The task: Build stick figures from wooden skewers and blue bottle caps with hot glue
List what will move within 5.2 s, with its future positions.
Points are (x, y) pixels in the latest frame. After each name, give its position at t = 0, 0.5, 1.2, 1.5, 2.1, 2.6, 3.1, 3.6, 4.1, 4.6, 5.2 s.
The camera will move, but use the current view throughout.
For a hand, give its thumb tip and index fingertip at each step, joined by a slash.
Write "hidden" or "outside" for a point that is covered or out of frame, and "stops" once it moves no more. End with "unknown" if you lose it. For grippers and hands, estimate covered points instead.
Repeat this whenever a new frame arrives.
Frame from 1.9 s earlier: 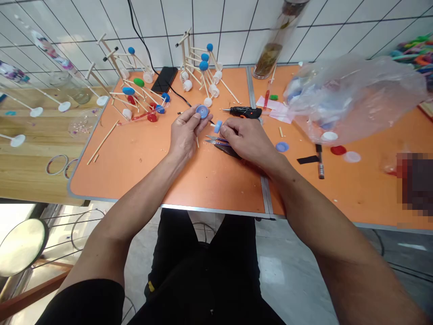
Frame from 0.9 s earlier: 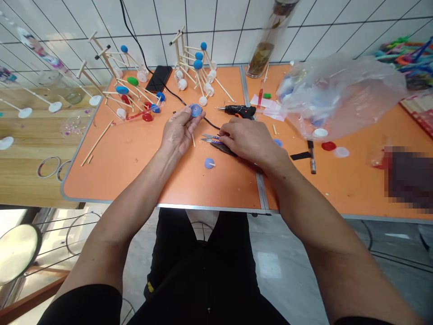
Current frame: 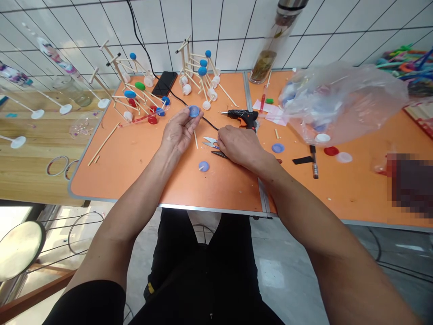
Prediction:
blue bottle cap: (194, 112) (190, 109) (202, 114) (207, 116) (211, 118) (214, 117) (215, 114) (213, 117) (215, 114) stops
small purple thread snips: (213, 143) (219, 125) (218, 120) (215, 121) (217, 122) (219, 122) (220, 123) (217, 125) (225, 125) (221, 123) (221, 123)
left hand: (187, 109)/(189, 101) (184, 106)/(186, 98) (197, 113)/(199, 104) (201, 116)/(203, 110) (207, 116)/(207, 112) (213, 115)/(210, 113) (215, 119)/(213, 111) (215, 118)/(211, 115) (218, 117)/(214, 113) stops
right hand: (219, 140)/(221, 139) (225, 124)/(220, 127) (217, 118)/(211, 129) (218, 128)/(215, 120) (222, 129)/(220, 128) (223, 129)/(221, 128) (215, 122)/(214, 128) (222, 130)/(217, 129) (217, 124)/(217, 130) (217, 124)/(214, 132) (218, 124)/(217, 133)

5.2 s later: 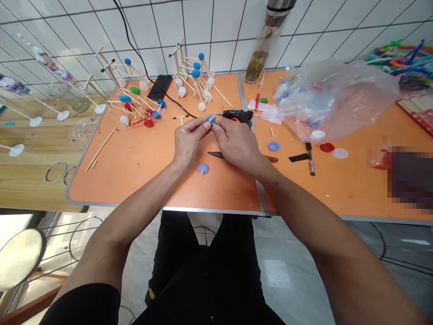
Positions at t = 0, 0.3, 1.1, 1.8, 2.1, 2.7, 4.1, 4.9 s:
blue bottle cap: (211, 118) (211, 115) (195, 111) (193, 110) (194, 111) (203, 114) (212, 117) (214, 117)
blue bottle cap on a short skewer: (203, 169) (203, 169) (203, 169) (203, 169) (199, 165) (209, 127) (215, 122) (217, 120)
small purple thread snips: (214, 125) (218, 127) (219, 131) (215, 142) stops
left hand: (213, 120)/(209, 117) (213, 119)/(209, 114) (190, 111)/(192, 104) (185, 111)/(187, 101) (186, 112)/(183, 102) (200, 111)/(200, 107) (212, 117)/(209, 114) (214, 122)/(213, 113)
right hand: (213, 126)/(213, 134) (210, 122)/(212, 130) (219, 135)/(222, 136) (194, 175)/(211, 168) (206, 167)/(208, 170) (218, 135)/(215, 142) (222, 126)/(218, 134) (217, 124)/(225, 133)

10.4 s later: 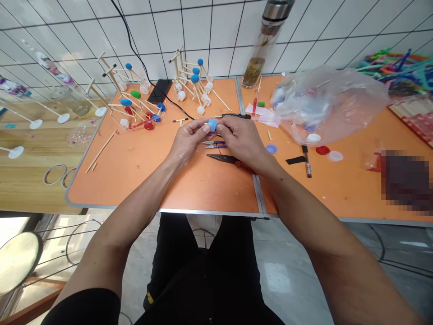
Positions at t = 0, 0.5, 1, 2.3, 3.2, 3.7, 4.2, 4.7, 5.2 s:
left hand: (213, 126)/(214, 123) (214, 126)/(214, 121) (216, 127)/(217, 123) (217, 125)/(212, 121) (219, 137)/(219, 121) (219, 135)/(217, 126) (220, 135)/(216, 126) (220, 138)/(217, 125) (215, 136)/(215, 122)
right hand: (214, 125)/(219, 136) (207, 132)/(207, 122) (208, 132)/(209, 126) (208, 129)/(206, 124) (214, 123)/(221, 131) (215, 129)/(218, 133) (212, 127)/(218, 135) (213, 129)/(219, 137) (212, 126)/(220, 133)

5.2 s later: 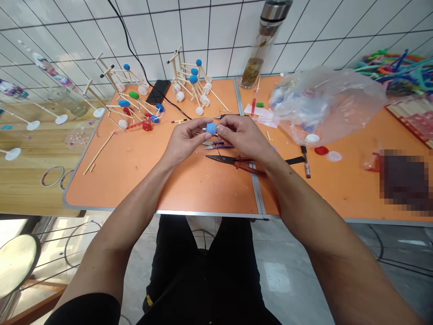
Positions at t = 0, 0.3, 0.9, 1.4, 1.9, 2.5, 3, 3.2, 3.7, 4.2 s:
left hand: (214, 137)/(213, 123) (212, 133)/(209, 122) (214, 125)/(206, 135) (215, 125)/(205, 135) (211, 121)/(204, 129) (210, 122)/(203, 128) (207, 129)/(204, 132) (208, 130)/(204, 133) (203, 132)/(203, 134) (214, 130)/(204, 137)
right hand: (211, 127)/(218, 134) (204, 136)/(205, 123) (206, 136)/(206, 124) (207, 134)/(208, 126) (207, 133)/(205, 123) (213, 126)/(216, 137) (211, 130)/(214, 140) (211, 131)/(214, 141) (210, 131)/(216, 141) (211, 131)/(218, 142)

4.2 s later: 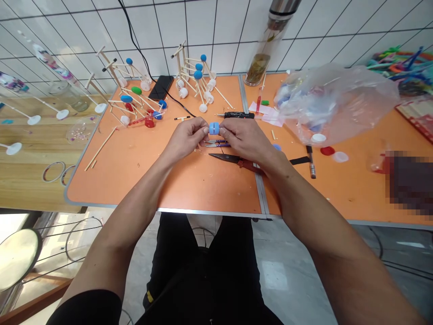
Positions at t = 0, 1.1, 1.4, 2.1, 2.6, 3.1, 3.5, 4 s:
left hand: (219, 127)/(208, 135) (211, 129)/(206, 136) (211, 129)/(206, 137) (213, 129)/(211, 136) (211, 126)/(209, 132) (225, 136)/(218, 114) (221, 131)/(215, 122) (224, 136)/(212, 127)
right hand: (216, 128)/(222, 140) (208, 136)/(208, 119) (211, 133)/(208, 118) (213, 130)/(208, 123) (220, 118)/(217, 120) (218, 122)/(219, 124) (214, 129)/(210, 113) (210, 135)/(209, 125)

